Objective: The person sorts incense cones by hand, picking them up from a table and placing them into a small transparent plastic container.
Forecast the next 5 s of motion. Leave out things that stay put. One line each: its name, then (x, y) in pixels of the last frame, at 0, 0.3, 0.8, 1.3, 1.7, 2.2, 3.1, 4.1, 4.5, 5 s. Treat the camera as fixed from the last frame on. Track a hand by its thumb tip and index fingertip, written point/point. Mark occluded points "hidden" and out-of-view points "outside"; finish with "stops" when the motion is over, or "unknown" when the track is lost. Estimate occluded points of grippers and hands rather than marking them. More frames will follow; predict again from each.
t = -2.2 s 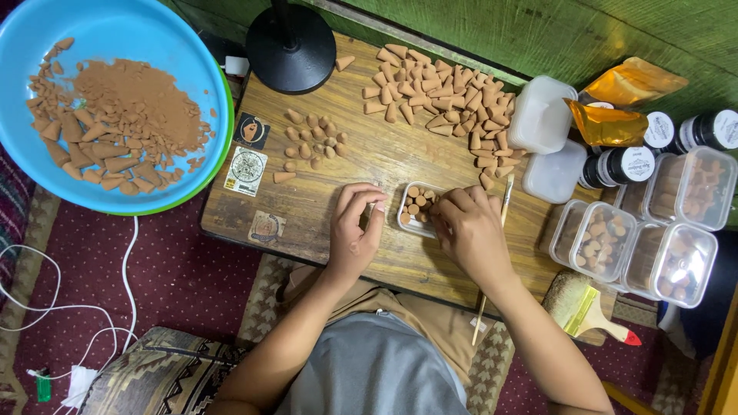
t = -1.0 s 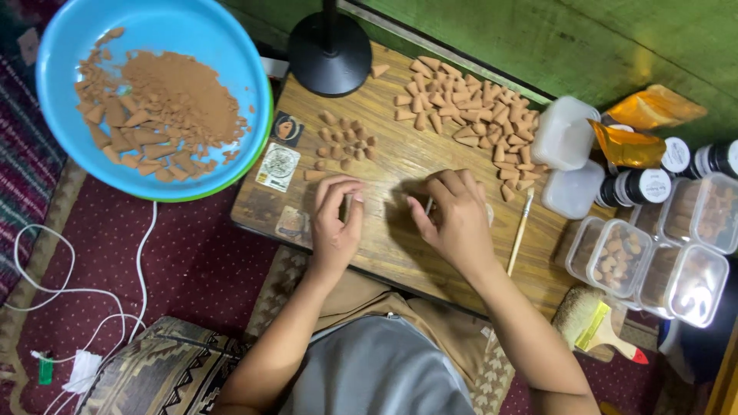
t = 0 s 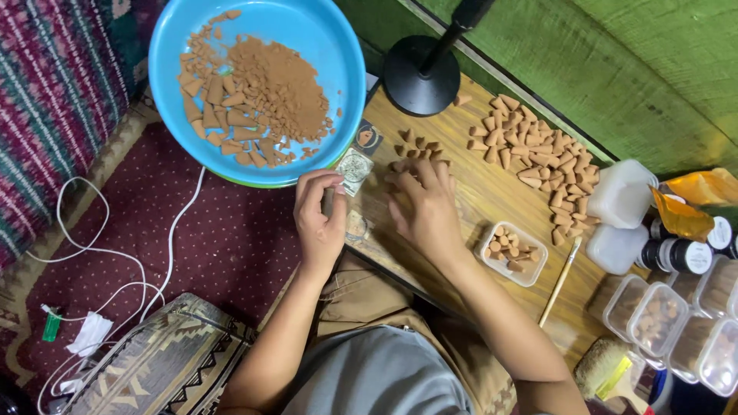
brown incense cone: (446, 204) (481, 214) (564, 259) (551, 265) (541, 263) hidden hidden hidden hidden hidden
left hand: (338, 187)/(342, 182) (411, 200)/(419, 198) (498, 236)/(507, 235) (499, 236)/(509, 235) (498, 234)/(508, 233) (488, 230)/(498, 230) (485, 228)/(495, 227) (470, 220)/(479, 217) (416, 199)/(424, 195) (339, 179)/(344, 174)
right hand: (392, 201)/(393, 187) (479, 223)/(484, 213) (568, 265)/(570, 257) (549, 272)/(548, 263) (542, 273)/(546, 266) (518, 278)/(524, 274) (518, 270)/(524, 275) (513, 253)/(524, 255) (465, 211)/(471, 205) (387, 198)/(400, 198)

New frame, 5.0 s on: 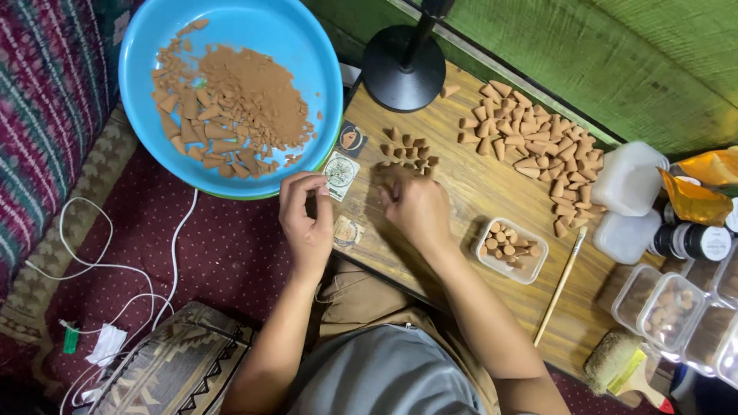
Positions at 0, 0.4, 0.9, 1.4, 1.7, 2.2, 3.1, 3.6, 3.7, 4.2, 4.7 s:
brown incense cone: (390, 184) (397, 188) (555, 247) (545, 258) (521, 254) hidden hidden hidden hidden hidden hidden
left hand: (320, 186)/(325, 181) (356, 194)/(362, 190) (472, 231)/(481, 229) (489, 237)/(499, 235) (487, 237)/(498, 233) (488, 236)/(499, 232) (484, 232)/(496, 230) (483, 232)/(494, 230) (481, 232)/(492, 229) (419, 202)/(425, 196) (356, 180)/(356, 169)
right hand: (377, 199)/(391, 198) (396, 202)/(400, 191) (556, 256)/(562, 243) (546, 267)/(551, 255) (524, 270)/(523, 261) (509, 268)/(513, 261) (503, 263)/(506, 257) (517, 259)/(521, 252) (518, 257)/(521, 251) (486, 218)/(492, 211) (406, 185)/(411, 172)

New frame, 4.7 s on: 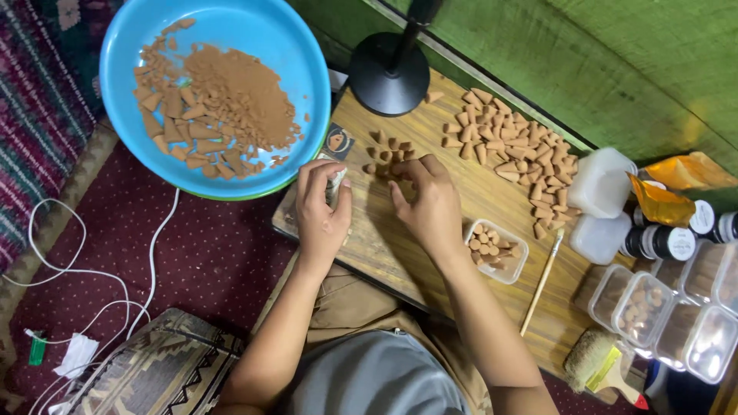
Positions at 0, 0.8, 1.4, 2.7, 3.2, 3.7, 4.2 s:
brown incense cone: (398, 186) (406, 196) (529, 262) (485, 256) (479, 256) hidden hidden
left hand: (343, 180)/(343, 169) (351, 184)/(354, 177) (459, 231)/(468, 223) (476, 232)/(487, 224) (477, 232)/(488, 224) (469, 229)/(481, 220) (443, 216)/(452, 209)
right hand: (392, 186)/(397, 173) (399, 203)/(406, 197) (526, 267)/(525, 257) (486, 268)/(486, 266) (483, 268)/(482, 265) (492, 261)/(489, 251) (493, 234)/(493, 224)

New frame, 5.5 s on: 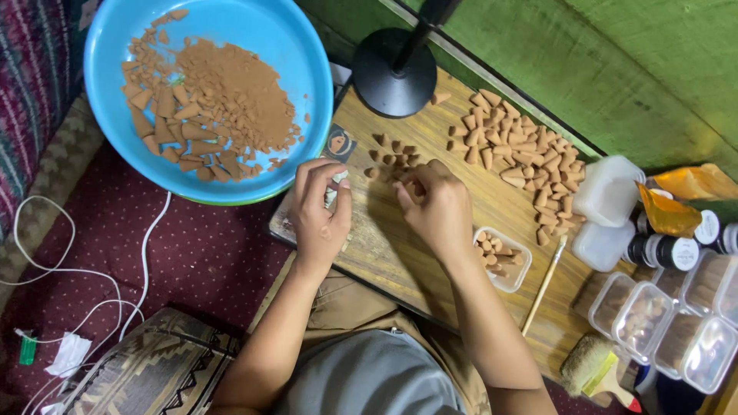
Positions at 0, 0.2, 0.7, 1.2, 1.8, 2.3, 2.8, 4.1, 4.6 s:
brown incense cone: (402, 184) (453, 208) (559, 260) (556, 265) (515, 261) (505, 260) hidden hidden hidden
brown incense cone: (371, 173) (371, 173) (371, 173) (371, 173) (371, 173) (371, 173) (371, 173) (371, 173) (424, 196)
left hand: (340, 179)/(344, 170) (384, 197)/(391, 190) (467, 237)/(478, 231) (469, 235)/(476, 228) (469, 230)/(478, 225) (465, 229)/(476, 224) (468, 230)/(479, 225) (363, 188)/(367, 177) (327, 176)/(329, 162)
right hand: (399, 192)/(407, 186) (453, 209)/(459, 205) (563, 263)/(564, 250) (552, 271)/(555, 258) (518, 274)/(521, 260) (506, 272)/(508, 269) (523, 273)/(517, 264) (437, 201)/(442, 190) (366, 189)/(371, 185)

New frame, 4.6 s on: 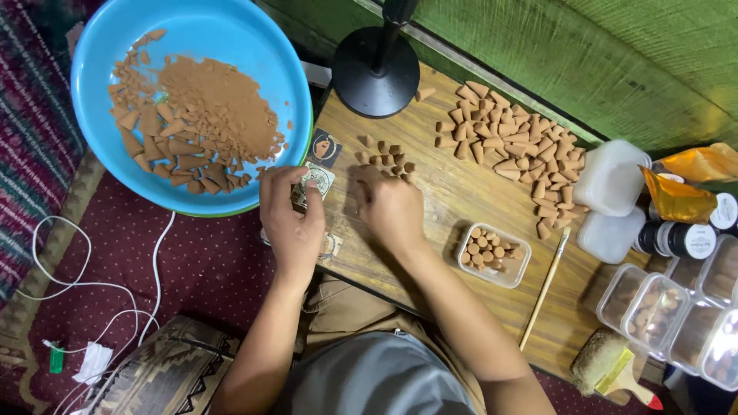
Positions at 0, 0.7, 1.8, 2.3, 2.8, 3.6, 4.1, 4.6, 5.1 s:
brown incense cone: (415, 197) (510, 235) (519, 269) (510, 272) (508, 269) hidden hidden hidden hidden
left hand: (308, 183)/(307, 169) (413, 211)/(418, 201) (463, 229)/(474, 221) (462, 227)/(470, 219) (462, 228)/(472, 220) (460, 227)/(470, 220) (453, 227)/(463, 217) (411, 206)/(417, 196) (344, 192)/(342, 174)
right hand: (356, 192)/(361, 187) (500, 242)/(502, 229) (514, 281)/(521, 269) (508, 280)/(514, 279) (506, 279)/(509, 274) (509, 278)/(509, 275) (510, 275)/(510, 270) (477, 226)/(487, 220) (402, 180)/(408, 168)

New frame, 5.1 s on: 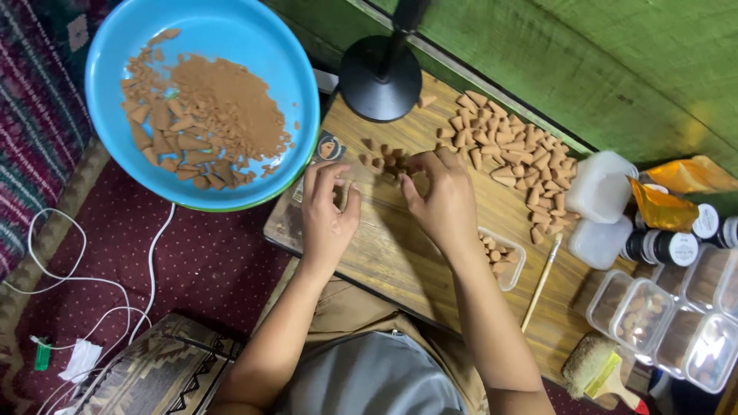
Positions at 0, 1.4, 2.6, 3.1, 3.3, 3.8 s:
brown incense cone: (405, 173) (528, 263) (500, 275) (508, 271) hidden hidden
left hand: (348, 188)/(347, 171) (462, 236)/(472, 226) (471, 228)/(480, 219) stops
right hand: (404, 179)/(411, 168) (536, 274)/(538, 267) (502, 288)/(506, 285) (510, 279)/(514, 279) (503, 275)/(508, 276) (500, 277)/(505, 276)

